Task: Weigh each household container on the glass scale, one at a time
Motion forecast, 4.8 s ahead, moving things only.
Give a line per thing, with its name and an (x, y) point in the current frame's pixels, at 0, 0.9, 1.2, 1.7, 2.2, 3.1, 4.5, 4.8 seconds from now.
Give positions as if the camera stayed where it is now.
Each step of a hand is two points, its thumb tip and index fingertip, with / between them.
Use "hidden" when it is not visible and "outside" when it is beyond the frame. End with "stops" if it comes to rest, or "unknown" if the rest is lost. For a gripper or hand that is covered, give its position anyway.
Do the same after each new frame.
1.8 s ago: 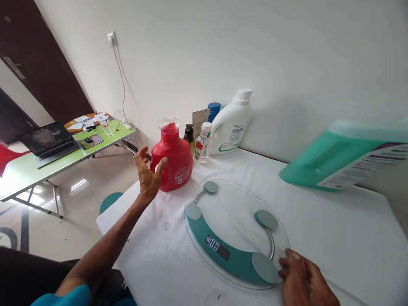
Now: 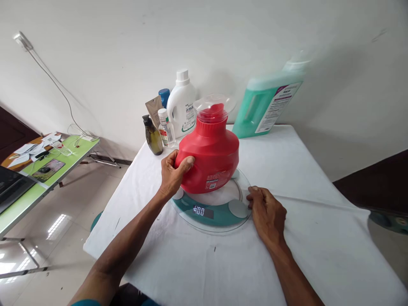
left hand: (188, 155)/(185, 164) (167, 165)/(176, 163) (167, 164)/(176, 163) (167, 164)/(176, 164) (168, 164)/(177, 164) (168, 164)/(177, 164) (154, 154)/(170, 145) (174, 150)/(188, 158)

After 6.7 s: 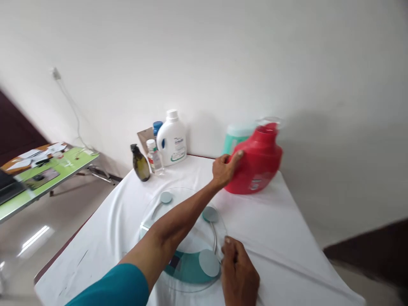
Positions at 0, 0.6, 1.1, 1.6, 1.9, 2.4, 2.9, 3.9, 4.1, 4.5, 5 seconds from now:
red detergent jug: (255, 162) (246, 162) stops
dark green pump bottle: (140, 164) (140, 164) (138, 161) (140, 178) (167, 198) (180, 200) (178, 204) stops
left hand: (238, 152)/(230, 165) (149, 161)/(143, 160) (147, 169)/(140, 165) (151, 190)/(147, 184) (178, 213)/(171, 204) (188, 223)/(180, 204) (139, 193)/(147, 190) (144, 195)/(151, 195) stops

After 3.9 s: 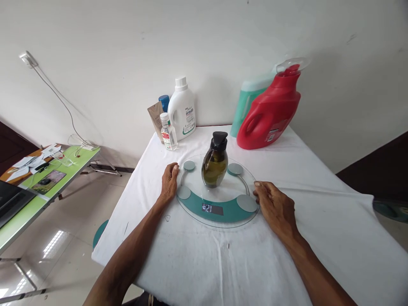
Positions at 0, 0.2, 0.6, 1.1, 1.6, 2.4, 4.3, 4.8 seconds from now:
left hand: (175, 165)/(178, 166) (176, 166)/(179, 167) (176, 166)/(180, 167) (176, 166)/(180, 167) (176, 166)/(180, 167) (196, 171)/(182, 153) (220, 130)/(212, 119) (178, 138)/(168, 138)

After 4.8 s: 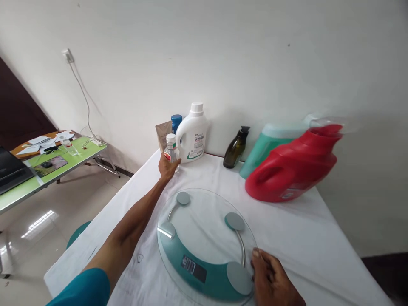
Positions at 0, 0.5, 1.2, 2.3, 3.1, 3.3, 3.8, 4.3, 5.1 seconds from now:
clear bottle with white cap: (171, 150) (176, 168) (206, 210) (206, 210) (206, 210) (206, 210) (206, 210) (206, 210) (203, 208)
left hand: (180, 161)/(170, 157) (189, 185)/(180, 173) (191, 213)/(189, 194) (157, 190)/(170, 188) (159, 190)/(171, 189) (160, 190)/(171, 189) (160, 191)/(171, 189) (160, 191)/(172, 191) (212, 243)/(200, 200)

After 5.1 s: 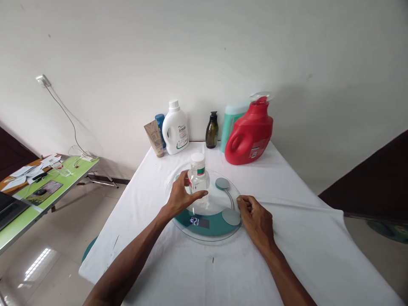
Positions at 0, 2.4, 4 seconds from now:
clear bottle with white cap: (199, 177) (209, 134) (209, 134)
beige squeeze tube: (154, 138) (150, 140) (203, 166)
left hand: (210, 194)/(195, 170) (161, 148)/(155, 147) (168, 172)/(174, 172)

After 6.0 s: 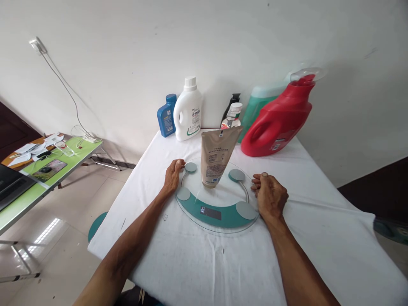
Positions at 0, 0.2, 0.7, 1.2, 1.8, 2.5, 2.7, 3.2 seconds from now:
beige squeeze tube: (217, 156) (217, 156) (217, 156) (217, 156) (217, 156) (209, 155) (207, 146) (233, 129)
left hand: (179, 159)/(185, 163) (179, 159)/(185, 163) (180, 159)/(185, 163) (180, 160)/(185, 163) (181, 161)/(185, 163) (226, 179)/(217, 173) (229, 167)/(222, 161) (246, 143)/(238, 139)

